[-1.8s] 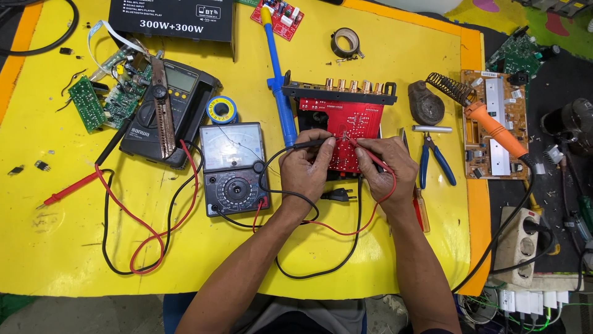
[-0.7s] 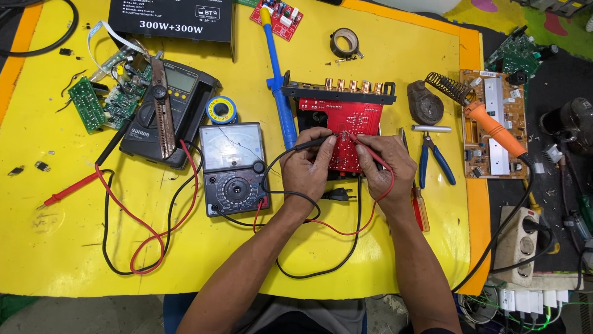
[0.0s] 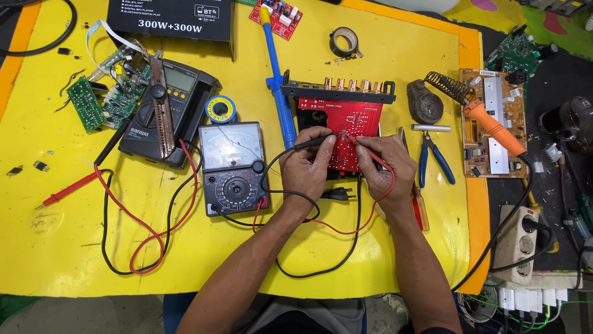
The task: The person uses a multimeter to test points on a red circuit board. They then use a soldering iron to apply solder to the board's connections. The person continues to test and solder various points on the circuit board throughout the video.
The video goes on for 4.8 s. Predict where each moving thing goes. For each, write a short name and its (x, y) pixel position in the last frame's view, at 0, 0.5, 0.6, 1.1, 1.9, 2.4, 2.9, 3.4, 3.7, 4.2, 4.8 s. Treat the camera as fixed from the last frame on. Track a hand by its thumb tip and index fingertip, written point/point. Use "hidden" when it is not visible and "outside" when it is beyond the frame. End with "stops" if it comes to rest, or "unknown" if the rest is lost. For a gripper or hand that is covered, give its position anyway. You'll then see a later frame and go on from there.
black multimeter probe: (310, 142) (309, 143) (309, 143) (308, 144) (316, 145) (316, 145) (328, 144) (327, 143) (327, 143) (327, 143) (323, 145)
red multimeter probe: (369, 152) (369, 152) (369, 152) (370, 152) (375, 154) (375, 154) (380, 145) (380, 144) (381, 145) (381, 145) (387, 149)
left hand: (332, 137)/(330, 130) (332, 138)/(331, 132) (331, 138)/(330, 133) (330, 139)/(330, 134) (337, 141)/(337, 132) (336, 142)/(337, 132) (345, 137)/(344, 123) (345, 135)/(344, 121) (345, 136)/(344, 122) (345, 135)/(344, 122) (341, 140)/(343, 128)
right hand: (356, 145)/(357, 137) (358, 144)/(358, 137) (357, 144)/(358, 136) (360, 146)/(359, 139) (360, 144)/(362, 137) (361, 143)/(363, 136) (371, 137)/(374, 130) (372, 137)/(375, 130) (370, 137)/(374, 130) (373, 138)/(375, 130) (377, 141)/(379, 136)

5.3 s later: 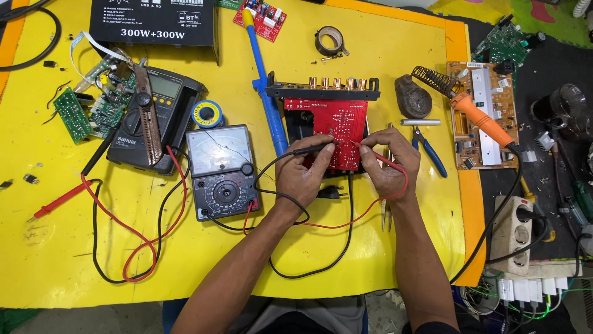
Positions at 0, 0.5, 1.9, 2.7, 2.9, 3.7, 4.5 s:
black multimeter probe: (309, 148) (309, 148) (305, 146) (304, 146) (305, 146) (304, 147) (296, 145)
red multimeter probe: (373, 153) (376, 154) (370, 163) (370, 162) (370, 162) (370, 162) (415, 136)
left hand: (330, 146)/(331, 139) (329, 145)/(331, 136) (323, 148)/(327, 143) (323, 147)/(326, 140) (323, 148)/(326, 141) (322, 149)/(326, 143) (310, 136)/(314, 128)
right hand: (362, 144)/(363, 143) (359, 146)/(361, 145) (351, 156)/(353, 154) (351, 155)/(353, 154) (351, 155)/(353, 154) (352, 155)/(353, 154) (408, 126)/(412, 115)

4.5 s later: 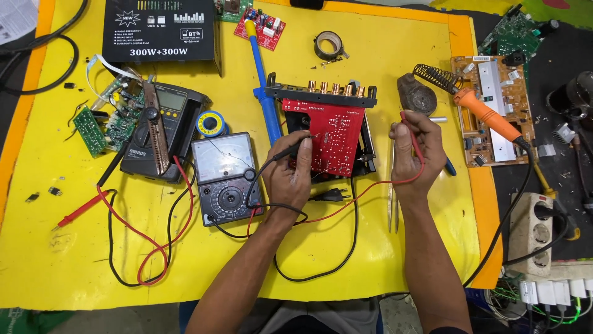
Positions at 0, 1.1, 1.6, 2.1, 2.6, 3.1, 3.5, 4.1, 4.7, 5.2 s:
black multimeter probe: (289, 150) (289, 153) (292, 157) (294, 154) (344, 219) stops
red multimeter probe: (411, 135) (375, 151) (368, 151) (367, 162) (403, 129) (382, 138) stops
orange soldering iron: (482, 112) (482, 112) (482, 112) (482, 112) (482, 112) (482, 112) (482, 112) (482, 112) (480, 110) (513, 135)
thin solder wire: (230, 156) (230, 156) (230, 156) (230, 156) (230, 156) (230, 156) (231, 154) (242, 138) (247, 113) (246, 116)
left hand: (303, 141)/(308, 133) (307, 140)/(312, 127) (315, 143)/(319, 129) (313, 143)/(312, 132) (334, 185)/(357, 167) (280, 201)/(288, 193) (294, 192)/(295, 186) (325, 165)/(327, 162) (340, 96)/(334, 93) (334, 101)/(329, 96)
right hand: (403, 126)/(407, 115) (375, 154)/(379, 142) (366, 153)/(368, 141) (359, 156)/(357, 149) (398, 128)/(393, 122) (385, 140)/(373, 131) (315, 186)/(319, 179) (335, 169)/(333, 167) (504, 118)/(509, 108) (540, 155)/(533, 148)

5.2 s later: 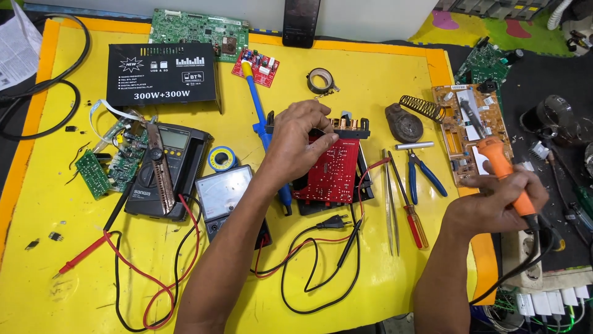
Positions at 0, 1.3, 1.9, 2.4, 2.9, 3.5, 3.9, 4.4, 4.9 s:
large red circuit board with connector panel: (330, 162) (348, 147) (352, 140) (339, 147) (339, 148) (341, 150) (341, 152) (341, 158) (337, 162)
orange soldering iron: (498, 162) (414, 141) (416, 127) (398, 137) (390, 139) (401, 139) (389, 139) (405, 142) (367, 132)
left hand: (334, 137)/(330, 133) (310, 115)/(311, 118) (307, 120)/(308, 123) (292, 126)/(292, 133) (301, 154)/(300, 152) (320, 127)/(317, 131) (320, 132)/(316, 137) (321, 145)/(316, 148) (322, 151)/(320, 151)
right hand: (525, 182)/(518, 175) (365, 194)/(414, 149) (375, 172)/(422, 126) (364, 183)/(395, 145) (354, 183)/(381, 150) (356, 187)/(390, 146) (352, 191)/(378, 144) (373, 167)/(394, 152) (342, 152)/(353, 141)

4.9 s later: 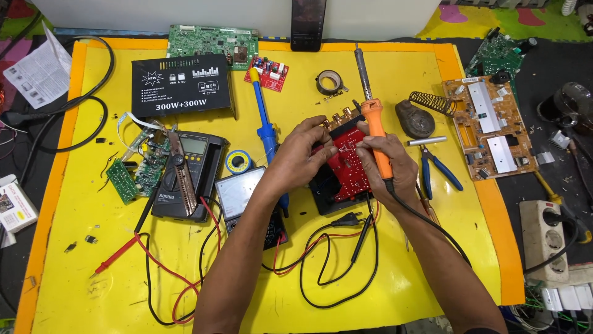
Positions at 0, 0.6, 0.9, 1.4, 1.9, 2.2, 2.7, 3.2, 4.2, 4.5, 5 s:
large red circuit board with connector panel: (348, 160) (354, 156) (359, 154) (355, 154) stops
orange soldering iron: (376, 128) (424, 134) (436, 159) (425, 183) (430, 163) (423, 189) (417, 186) stops
right hand: (353, 149)/(363, 138) (411, 148)/(422, 133) (430, 163)/(445, 148) (419, 180)/(423, 173) (438, 155)/(427, 161) (410, 183)/(419, 179) (405, 180)/(412, 175) (403, 178)/(409, 174) (400, 180)/(407, 174) (402, 181)/(407, 175) (407, 180)/(412, 176)

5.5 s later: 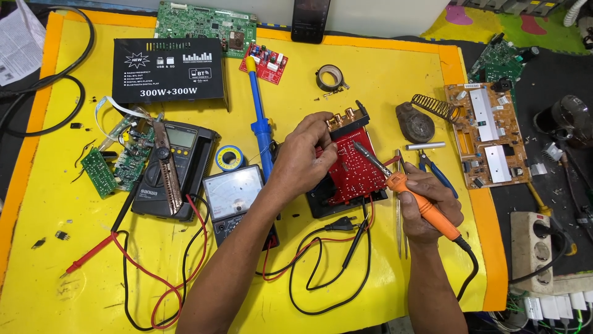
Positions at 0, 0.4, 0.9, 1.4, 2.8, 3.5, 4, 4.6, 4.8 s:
orange soldering iron: (416, 199) (416, 198) (414, 197) (414, 197) (415, 197) (415, 198) (415, 197) (429, 202) (431, 191)
right hand: (406, 191)/(412, 186) (406, 189)/(412, 185) (404, 189)/(410, 183) (404, 189)/(410, 183) (405, 188)/(411, 184) (406, 188)/(412, 185) (406, 188)/(411, 184) (419, 196)/(427, 190) (427, 188)/(437, 176)

